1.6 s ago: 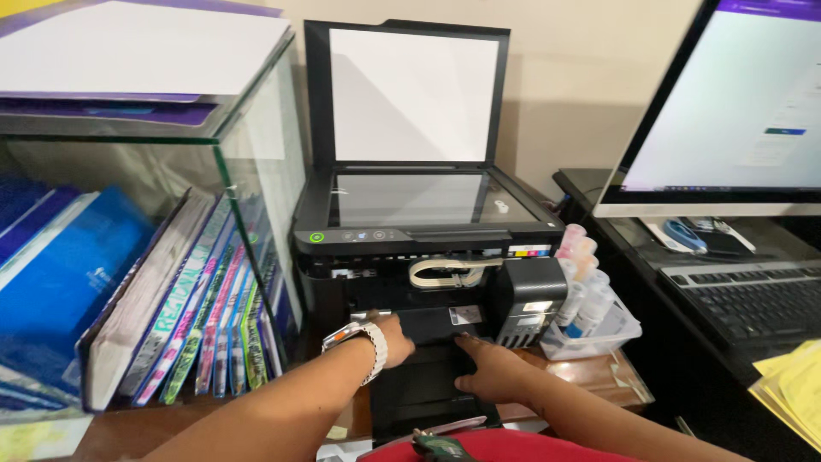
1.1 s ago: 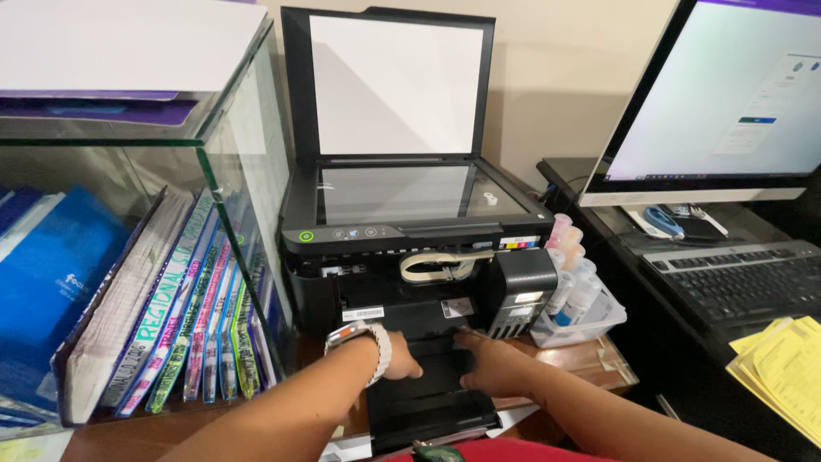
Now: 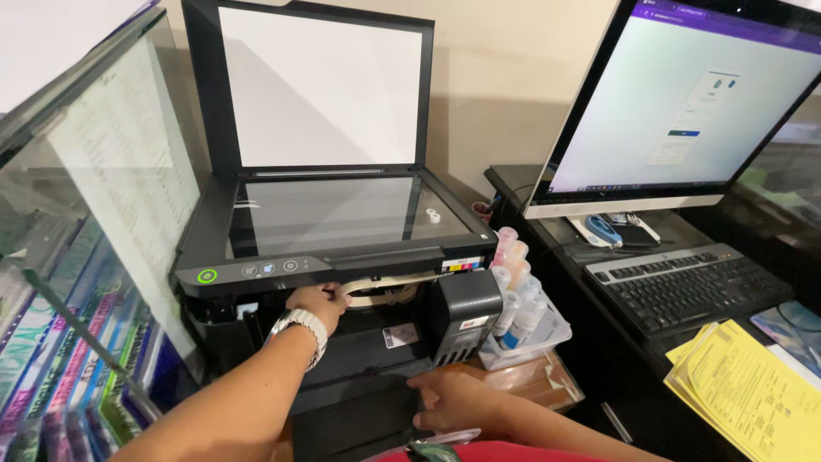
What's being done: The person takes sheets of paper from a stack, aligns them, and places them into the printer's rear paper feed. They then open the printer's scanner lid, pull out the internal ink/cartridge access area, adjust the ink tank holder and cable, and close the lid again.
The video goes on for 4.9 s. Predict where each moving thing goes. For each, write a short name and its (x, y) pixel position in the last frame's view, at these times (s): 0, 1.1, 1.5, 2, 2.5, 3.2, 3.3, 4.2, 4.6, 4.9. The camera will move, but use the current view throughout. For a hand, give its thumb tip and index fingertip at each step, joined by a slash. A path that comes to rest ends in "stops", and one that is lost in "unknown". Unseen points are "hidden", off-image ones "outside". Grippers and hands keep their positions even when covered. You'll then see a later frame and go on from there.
printer scanner unit with glass and control panel: (331, 228) (331, 228) (331, 228) (331, 228) (331, 228) (342, 231) (343, 233) (340, 233) (347, 241) (350, 240)
looped cream ink tube cable: (375, 290) (377, 290) (341, 330) stops
left hand: (351, 296)/(344, 294) (343, 309)/(341, 290) (340, 343)/(333, 320) (303, 383)/(292, 359) (292, 406)/(273, 396) (304, 395)/(265, 393) (303, 394)/(268, 394) (299, 398)/(269, 396) (296, 396)/(275, 398) (301, 393)/(291, 410)
right hand: (420, 425)/(413, 382) (407, 397)/(405, 362) (379, 371)/(387, 317) (393, 376)/(380, 321) (405, 375)/(386, 321) (401, 255)/(388, 265) (395, 254)/(382, 263) (394, 262)/(379, 270) (388, 279)/(375, 286) (387, 281)/(372, 293)

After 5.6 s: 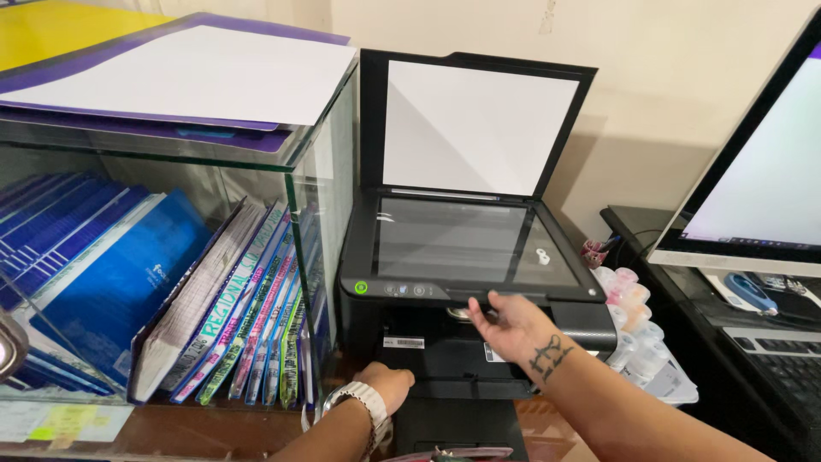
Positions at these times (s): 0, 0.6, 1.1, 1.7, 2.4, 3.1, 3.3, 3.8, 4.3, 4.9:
black scanner lid with white backing: (470, 127) (463, 224) (474, 210) (465, 225) stops
printer scanner unit with glass and control panel: (464, 250) (465, 254) (477, 248) (468, 263) stops
left hand: (409, 377)/(393, 386) (417, 370)/(401, 381) (460, 254)/(459, 242) (460, 292)/(450, 251) (480, 333)/(481, 276) (428, 431)/(414, 388) (429, 434)/(417, 376) (427, 413)/(418, 391) (417, 408)/(419, 388) (415, 418)/(415, 391)
right hand: (493, 292)/(484, 299) (503, 260)/(492, 271) (520, 230)/(500, 270) (512, 264)/(496, 273) (513, 276)/(487, 277) (524, 342)/(517, 342) (526, 367)/(521, 367) (518, 409)/(515, 386) (515, 412)/(501, 376) (517, 423)/(501, 374)

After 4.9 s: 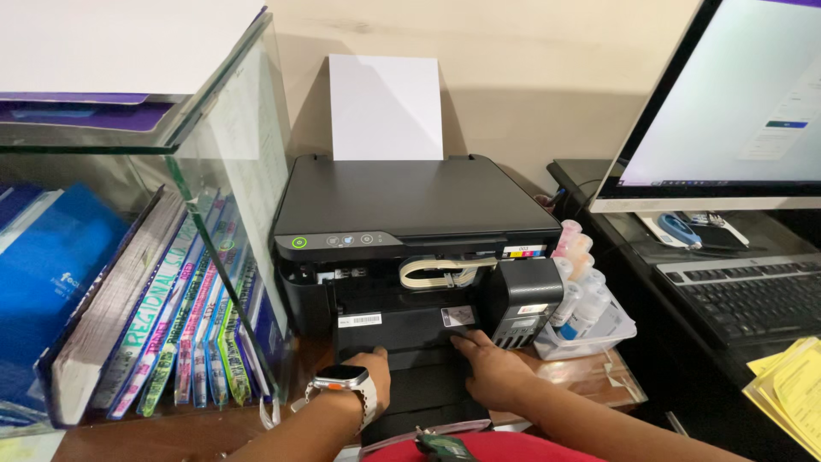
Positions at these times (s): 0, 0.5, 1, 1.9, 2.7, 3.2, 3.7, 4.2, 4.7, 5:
left hand: (374, 392)/(374, 366) (406, 302)/(392, 314) (413, 257)/(406, 274) (418, 275)/(383, 274) (543, 325)/(530, 315) (477, 321)/(438, 274) (444, 324)/(441, 272) (462, 326)/(445, 274) (473, 331)/(476, 281) (455, 313)/(463, 281)
right hand: (474, 381)/(457, 338) (471, 381)/(460, 340) (489, 376)/(476, 344) (494, 372)/(481, 348) (590, 289)/(596, 287) (531, 303)/(524, 280) (545, 318)/(528, 284) (538, 315)/(524, 285) (547, 318)/(530, 285) (552, 321)/(533, 286)

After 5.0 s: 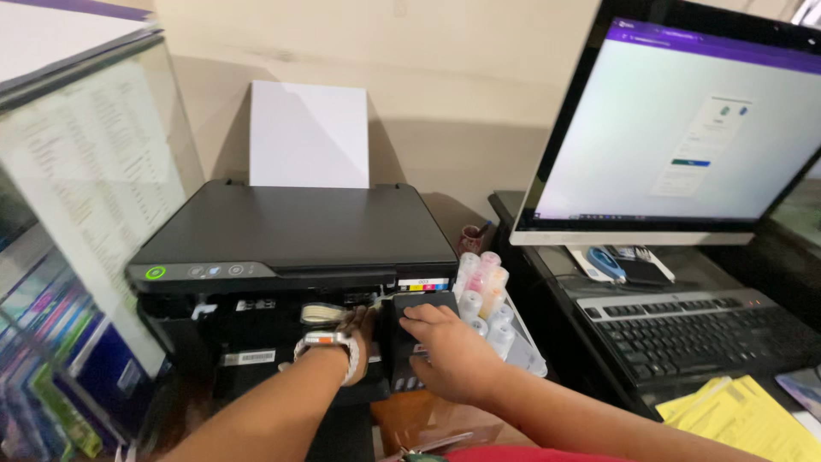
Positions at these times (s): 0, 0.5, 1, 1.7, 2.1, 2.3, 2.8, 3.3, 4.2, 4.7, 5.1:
left hand: (351, 348)/(366, 314) (307, 372)/(288, 320) (299, 368)/(301, 312) (304, 381)/(283, 332) (301, 381)/(285, 336) (299, 375)/(284, 339) unknown
right hand: (419, 360)/(405, 322) (392, 355)/(408, 339) (398, 363)/(400, 334) (388, 362)/(400, 342) (388, 358)/(404, 341) (388, 357)/(405, 341) (390, 360)/(403, 342) (389, 359)/(403, 340) (386, 356)/(402, 340) stops

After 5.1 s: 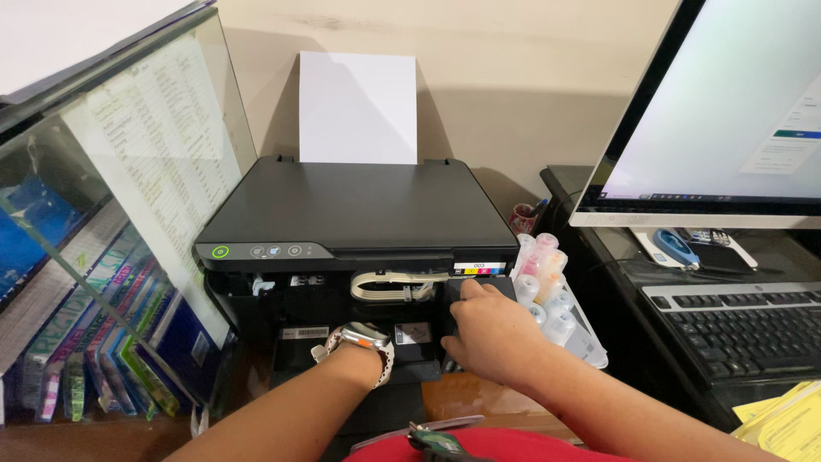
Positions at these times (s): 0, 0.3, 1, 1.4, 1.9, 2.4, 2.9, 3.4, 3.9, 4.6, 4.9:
left hand: (376, 367)/(371, 345) (376, 368)/(371, 345) (377, 369)/(372, 344) (376, 369)/(372, 343) (375, 371)/(371, 343) (376, 372)/(371, 343) (376, 373)/(371, 342) (377, 375)/(372, 342) (378, 374)/(373, 340) (416, 344)/(409, 274) (361, 271)/(368, 234)
right hand: (447, 346)/(464, 330) (447, 345)/(464, 329) (448, 346)/(463, 328) (450, 346)/(467, 331) (450, 347)/(466, 330) (450, 346)/(467, 331) (449, 346)/(465, 329) (449, 347)/(465, 331) (450, 349)/(467, 331) (430, 335)/(425, 278) (435, 282)/(431, 234)

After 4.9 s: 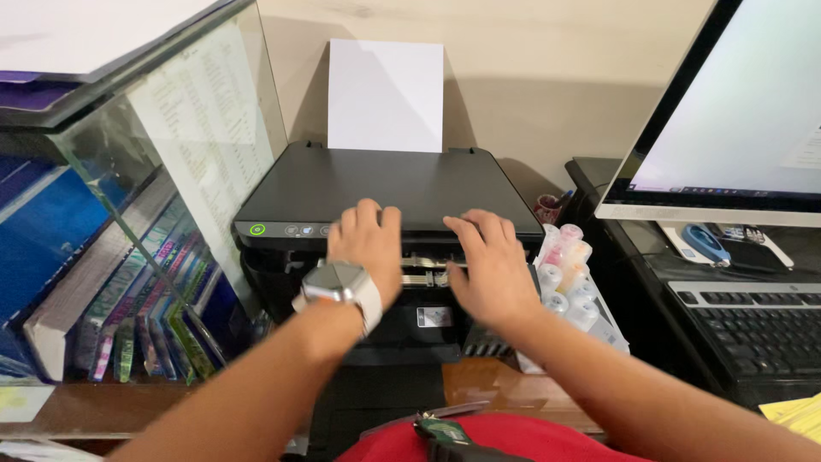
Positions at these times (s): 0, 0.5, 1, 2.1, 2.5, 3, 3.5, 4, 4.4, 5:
black scanner lid with white backing: (386, 190) (384, 193) (381, 193) (381, 205) (382, 204) (383, 208) (384, 208) (384, 208) (383, 207) (386, 173)
printer scanner unit with glass and control panel: (387, 231) (386, 234) (382, 231) (381, 252) (381, 249) (382, 261) (381, 258) (377, 261) (374, 247) (374, 247)
left hand: (383, 255)/(391, 219) (379, 261)/(398, 208) (369, 257)/(398, 211) (366, 279)/(395, 223) (366, 279)/(407, 219) (370, 300)/(406, 235) (414, 275)/(408, 229) (407, 264)/(409, 230) (405, 262)/(408, 231) (409, 198)/(410, 187)
right hand: (455, 268)/(453, 220) (446, 263)/(437, 224) (456, 257)/(433, 220) (448, 283)/(428, 248) (444, 277)/(419, 239) (439, 301)/(421, 248) (444, 316)/(426, 252) (448, 317)/(412, 266) (446, 318)/(412, 266) (440, 271)/(436, 220)

